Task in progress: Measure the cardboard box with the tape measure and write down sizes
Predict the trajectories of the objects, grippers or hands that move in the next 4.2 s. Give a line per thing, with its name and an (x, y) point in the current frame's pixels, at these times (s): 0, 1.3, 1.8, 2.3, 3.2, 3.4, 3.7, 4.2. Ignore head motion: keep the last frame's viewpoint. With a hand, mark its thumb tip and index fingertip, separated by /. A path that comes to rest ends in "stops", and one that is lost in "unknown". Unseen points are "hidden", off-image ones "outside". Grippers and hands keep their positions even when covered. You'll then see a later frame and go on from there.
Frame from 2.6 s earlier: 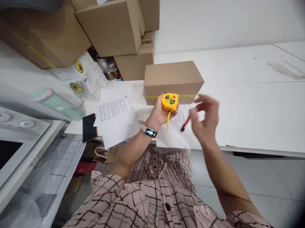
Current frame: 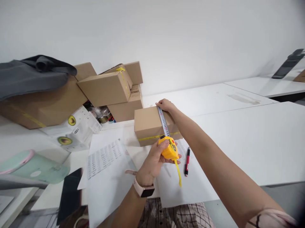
yellow tape measure: (169, 149) (142, 131) (178, 160) (180, 159) (182, 192) (182, 194) (175, 183) (163, 164)
cardboard box with yellow tape stripe: (155, 125) (164, 118) (161, 114) (160, 116) (165, 124) stops
left hand: (169, 139)/(172, 141) (148, 130)/(142, 123) (186, 162)/(177, 151) (189, 164)/(180, 152) (190, 212)/(181, 177) (191, 217)/(181, 176) (183, 199)/(164, 161) (165, 169)/(165, 155)
right hand: (156, 104)/(159, 107) (176, 96)/(175, 102) (171, 91)/(173, 102) (167, 96)/(172, 101) (222, 111)/(197, 115) (237, 126)/(216, 129) (184, 162)/(181, 162) (192, 159)/(186, 157)

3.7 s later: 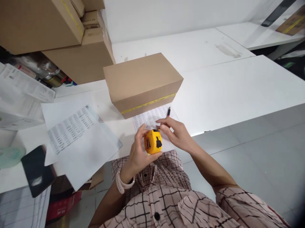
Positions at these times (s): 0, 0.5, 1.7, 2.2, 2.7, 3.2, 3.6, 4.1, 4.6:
yellow tape measure: (153, 142) (142, 127) (138, 126) stops
red and black pen: (168, 114) (169, 119) (177, 115) stops
left hand: (160, 152)/(142, 124) (144, 130)/(143, 118) (170, 145)/(167, 129) stops
right hand: (163, 122)/(159, 122) (170, 118)/(165, 117) (161, 118)/(167, 120) (161, 119)/(167, 121) (161, 118)/(167, 121) stops

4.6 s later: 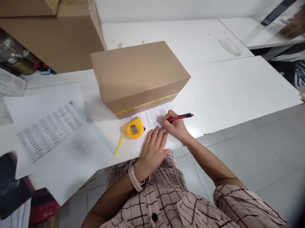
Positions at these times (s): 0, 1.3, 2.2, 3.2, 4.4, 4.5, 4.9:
yellow tape measure: (134, 129) (137, 127) (33, 77) (126, 145) (115, 133) (113, 129) (79, 77)
cardboard box with yellow tape stripe: (140, 79) (140, 79) (140, 79) (140, 79) (140, 79) (144, 83) (144, 66)
red and black pen: (178, 118) (173, 124) stops
left hand: (169, 149)/(166, 132) (144, 133)/(138, 120) (27, 53)/(45, 67) (131, 156)/(136, 121) (119, 138)/(106, 120) (113, 132)/(103, 115) (64, 63)/(71, 60)
right hand: (161, 119)/(169, 122) (175, 116)/(167, 112) (183, 41)/(188, 44) (174, 10)/(174, 35) (197, 39)/(177, 56) (192, 57)/(176, 60) (175, 10)/(173, 32)

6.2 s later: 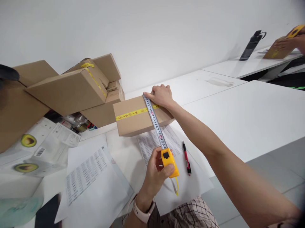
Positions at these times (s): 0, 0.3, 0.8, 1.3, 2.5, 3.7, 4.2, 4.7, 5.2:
yellow tape measure: (169, 163) (169, 167) (169, 187) (172, 200) (146, 169) stops
cardboard box with yellow tape stripe: (142, 115) (142, 116) (144, 131) stops
red and black pen: (187, 158) (187, 158) (187, 158) (187, 158) (195, 151) (191, 152) stops
left hand: (174, 164)/(168, 152) (175, 174)/(165, 155) (176, 200)/(167, 172) (181, 215)/(170, 176) (195, 193)/(184, 167) stops
right hand: (145, 92)/(152, 97) (146, 90)/(152, 97) (161, 125)/(162, 121) (206, 129)/(203, 139) (186, 148)/(187, 152) (176, 154)/(183, 157) stops

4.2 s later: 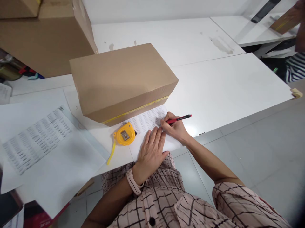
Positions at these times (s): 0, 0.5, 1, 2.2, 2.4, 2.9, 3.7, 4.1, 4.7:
yellow tape measure: (125, 135) (125, 135) (125, 135) (124, 132) (129, 132) (137, 143) (46, 92) (56, 87) (156, 144)
red and black pen: (176, 119) (177, 119) (177, 119) (175, 130) (171, 130) (175, 145) stops
left hand: (169, 150)/(164, 131) (169, 150)/(164, 131) (168, 150)/(164, 131) (144, 145)/(143, 136) (135, 138)/(127, 124) (143, 157)/(131, 126) (12, 71)/(38, 83) (19, 63)/(46, 79) (171, 180)/(164, 142)
right hand: (160, 121)/(167, 124) (160, 120)/(168, 123) (161, 119)/(168, 123) (175, 124)/(168, 121) (176, 123)/(168, 118) (162, 126)/(160, 127) (156, 58)/(159, 64) (156, 58)/(165, 67) (118, 40)/(127, 48)

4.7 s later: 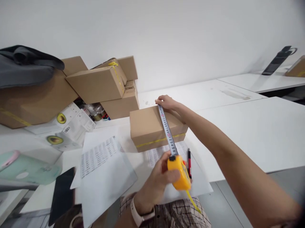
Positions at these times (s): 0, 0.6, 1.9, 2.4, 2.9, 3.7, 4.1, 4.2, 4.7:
yellow tape measure: (179, 172) (165, 169) (165, 174) (173, 186) (176, 188) (129, 154) (138, 154) (137, 154) (170, 197)
cardboard box with yellow tape stripe: (157, 127) (157, 127) (159, 119) (158, 120) (158, 120) (159, 127) (158, 124) (157, 124) (160, 123)
left hand: (183, 176)/(181, 160) (164, 170)/(162, 152) (166, 173)/(168, 159) (177, 186)/(177, 166) (182, 191)/(178, 168) (133, 155)/(128, 146) (142, 153)/(135, 145) (144, 156)/(135, 146) (169, 216)/(171, 183)
right hand: (155, 103)/(159, 106) (162, 92)/(162, 98) (172, 98)/(166, 92) (170, 100)/(161, 99) (170, 100)/(162, 99) (180, 103)/(179, 100) (183, 118)/(177, 115) (183, 120)/(177, 118) (227, 121)/(209, 120)

